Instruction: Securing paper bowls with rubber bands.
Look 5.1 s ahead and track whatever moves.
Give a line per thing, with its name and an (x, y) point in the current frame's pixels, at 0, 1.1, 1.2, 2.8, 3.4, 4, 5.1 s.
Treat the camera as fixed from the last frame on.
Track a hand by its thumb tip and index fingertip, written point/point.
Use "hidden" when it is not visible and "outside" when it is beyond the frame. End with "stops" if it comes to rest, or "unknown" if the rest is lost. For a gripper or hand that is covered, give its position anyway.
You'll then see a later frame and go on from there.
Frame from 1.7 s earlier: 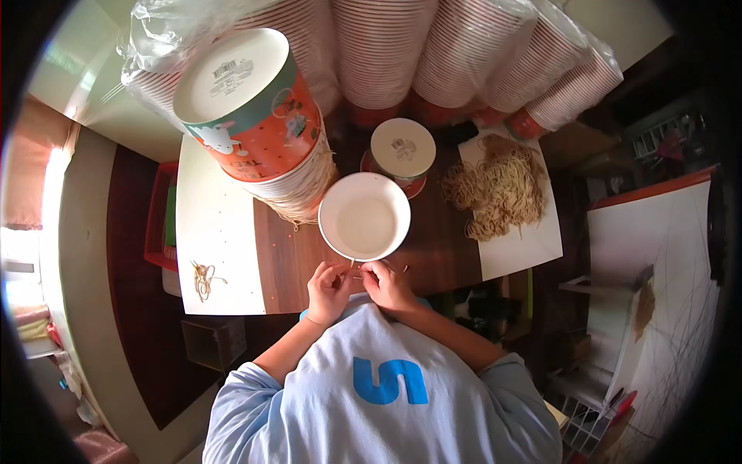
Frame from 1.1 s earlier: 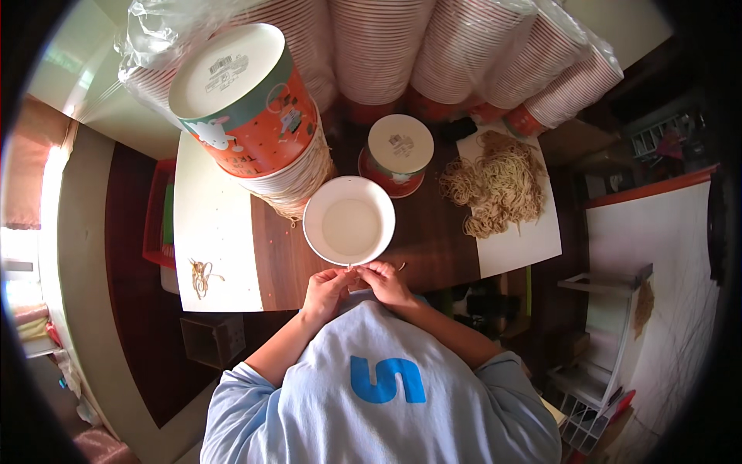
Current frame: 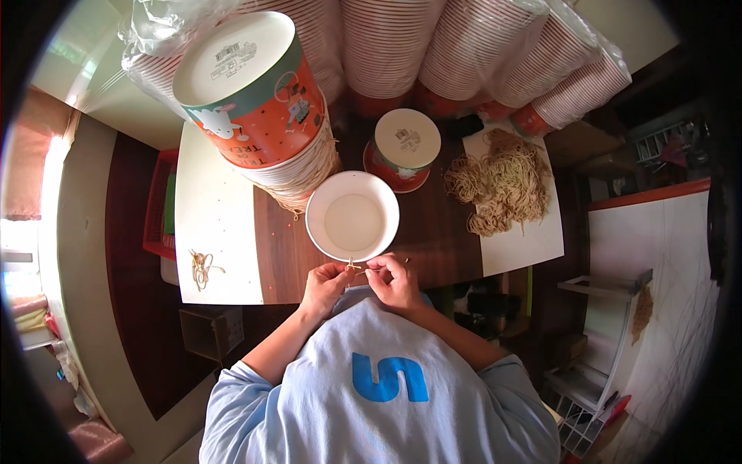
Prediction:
right hand: (369, 275)/(369, 265) (366, 273)/(367, 269) (366, 274)/(366, 269) (362, 264)/(354, 266) stops

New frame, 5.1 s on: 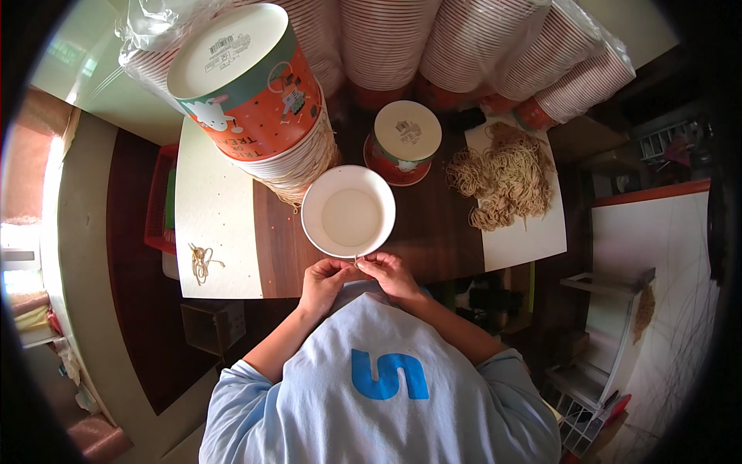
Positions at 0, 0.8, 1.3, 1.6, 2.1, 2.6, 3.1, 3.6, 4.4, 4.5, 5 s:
orange paper bowl with white interior: (348, 211) (349, 211) (349, 212) (349, 212) (349, 211) (346, 214) (346, 216) (350, 227) (388, 223) stops
piece of tan twine: (355, 260) (357, 260) (354, 260) (353, 259) (353, 261) (356, 264) (353, 278) (355, 282) (338, 269) (350, 252) (369, 254)
left hand: (351, 266)/(351, 268) (355, 266)/(357, 262) (353, 265)/(355, 265) (351, 265)/(353, 263) (345, 266)/(350, 269) (348, 270)/(352, 274) (352, 292)/(354, 287) (359, 306)/(362, 308) (323, 274)/(325, 277) (341, 262)/(347, 265) (343, 268)/(345, 277)
right hand: (362, 261)/(356, 260) (360, 265)/(357, 262) (361, 264)/(359, 262) (361, 262)/(361, 261) (363, 261)/(363, 259) (366, 257)/(368, 256) (363, 280)/(354, 269) (370, 274)/(366, 272) (362, 288)/(355, 239) (346, 280)/(340, 251) (398, 250)/(402, 244)

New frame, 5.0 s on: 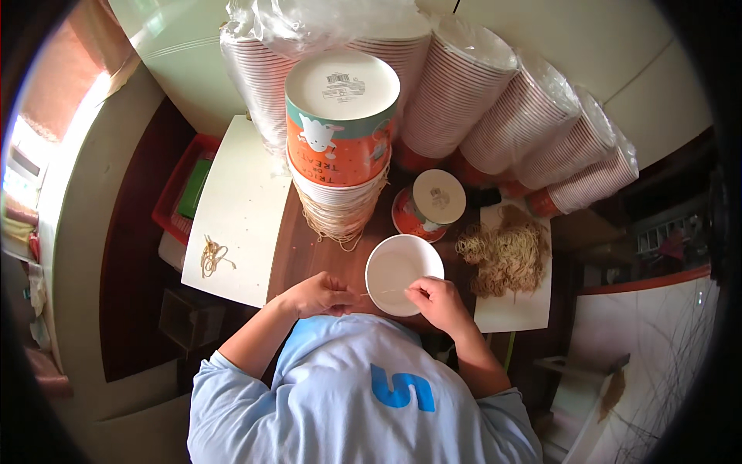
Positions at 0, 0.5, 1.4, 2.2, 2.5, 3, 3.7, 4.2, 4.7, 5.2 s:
piece of tan twine: (383, 292) (378, 286) (378, 284) (379, 289) (380, 277) (375, 249) (373, 252) (365, 304) (372, 296) (371, 293)
left hand: (358, 299)/(356, 307) (373, 288)/(375, 297) (376, 290)/(380, 295) (373, 293)/(374, 295) (372, 281)/(376, 274) (361, 250)/(364, 245) (368, 255)/(375, 251) (346, 309)/(349, 307) (359, 295)/(365, 293) (359, 301)/(362, 300)
right hand: (408, 295)/(411, 290) (369, 298)/(370, 279) (382, 292)/(373, 278) (386, 291)/(388, 288) (386, 279)/(387, 276) (384, 254)/(386, 254) (378, 255)/(378, 254) (376, 315)/(380, 302) (379, 302)/(383, 300) (383, 285)/(387, 279)

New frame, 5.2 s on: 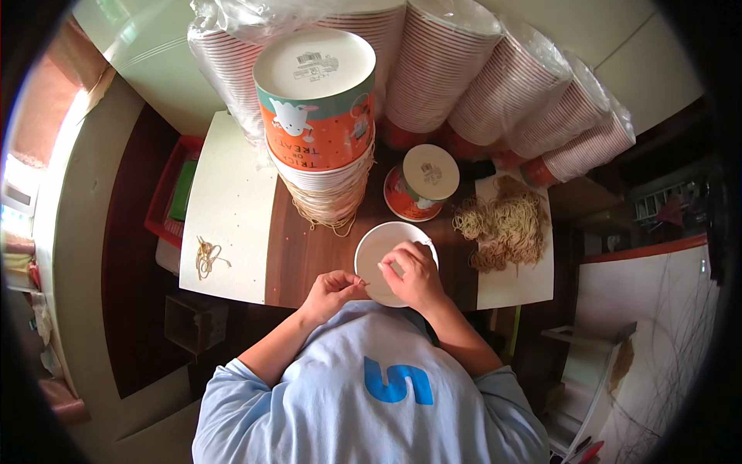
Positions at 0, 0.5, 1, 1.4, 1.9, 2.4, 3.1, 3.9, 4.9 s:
orange paper bowl with white interior: (394, 263) (395, 258) (375, 235) (370, 234) (367, 234) stops
piece of tan twine: (371, 277) (364, 287) (368, 276) (362, 275) (360, 276) (359, 278) (361, 269) (364, 257) (360, 251)
right hand: (383, 269)/(385, 262) (373, 289)/(376, 287) (376, 290)/(377, 287) (374, 286)/(373, 281) (368, 285)/(365, 278) (370, 279)/(360, 279) (372, 278)/(360, 280) (369, 279)/(361, 283) (369, 289)/(371, 282)

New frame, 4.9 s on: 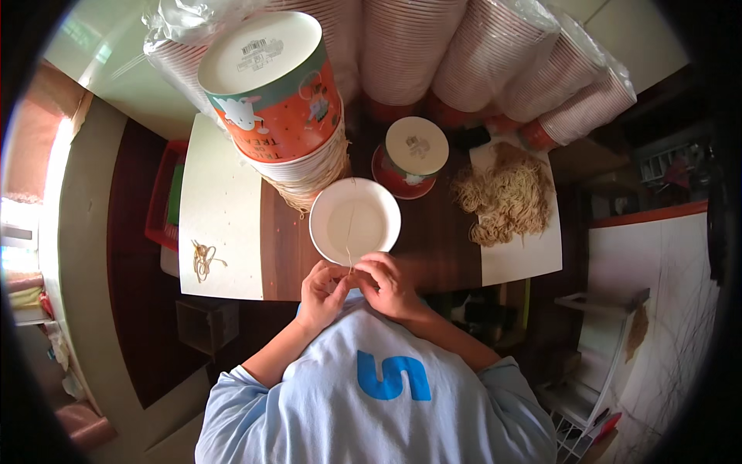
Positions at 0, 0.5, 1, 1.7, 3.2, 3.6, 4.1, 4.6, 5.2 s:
orange paper bowl with white interior: (355, 222) (352, 228) (348, 234) (209, 170) (273, 84) stops
orange paper bowl with white interior: (412, 157) (412, 157) (412, 157) hidden (417, 159) (408, 193) (453, 180) (425, 209) (512, 179)
short stack of orange paper bowls: hidden hidden hidden hidden hidden (362, 210) (408, 191) (381, 231) (411, 211)
left hand: (349, 277)/(348, 276) (343, 276)/(348, 280) (365, 293)/(371, 289) (227, 327)/(131, 195) (342, 254)/(336, 232) (373, 221)/(384, 218) (367, 228)/(375, 227) (387, 232)/(387, 233) (374, 224)/(375, 224)
right hand: (363, 277)/(364, 269) (364, 279)/(365, 277) (373, 215)/(378, 191) (385, 201)/(354, 117) (414, 185)/(421, 173) (437, 203)/(445, 201) (490, 192)/(496, 192) (452, 212)/(459, 211) (555, 200)/(557, 201)

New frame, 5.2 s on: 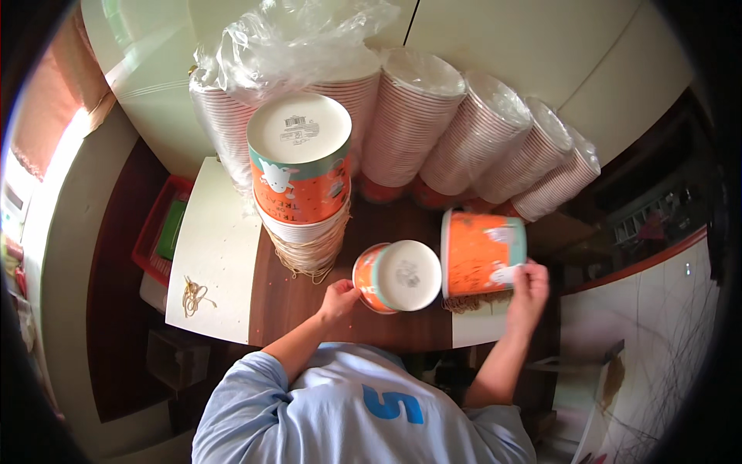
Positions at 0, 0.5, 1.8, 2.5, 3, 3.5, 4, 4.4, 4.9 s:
orange paper bowl with white interior: (482, 253) (402, 315) (373, 312) (379, 311) (374, 308) stops
short stack of orange paper bowls: (395, 277) (400, 228) stops
piece of tan twine: hidden hidden (453, 265) (511, 247) (457, 294) (405, 322) (368, 324) (365, 326) (371, 331)
left hand: (359, 288)/(360, 288) (361, 253)/(359, 250) (341, 302)/(343, 290) (361, 296)/(367, 286) (419, 304)/(428, 269) (362, 325)/(364, 340) (363, 323)/(367, 337) (355, 317)/(364, 331) (365, 332)/(366, 335)
right hand: (518, 268)/(520, 269) (432, 301)/(420, 301) (454, 262)/(457, 261) (549, 233)/(544, 230) (465, 296)/(464, 297) (428, 320)/(432, 323) (361, 336)/(357, 319) (371, 330)/(371, 323) (376, 334)/(376, 328)

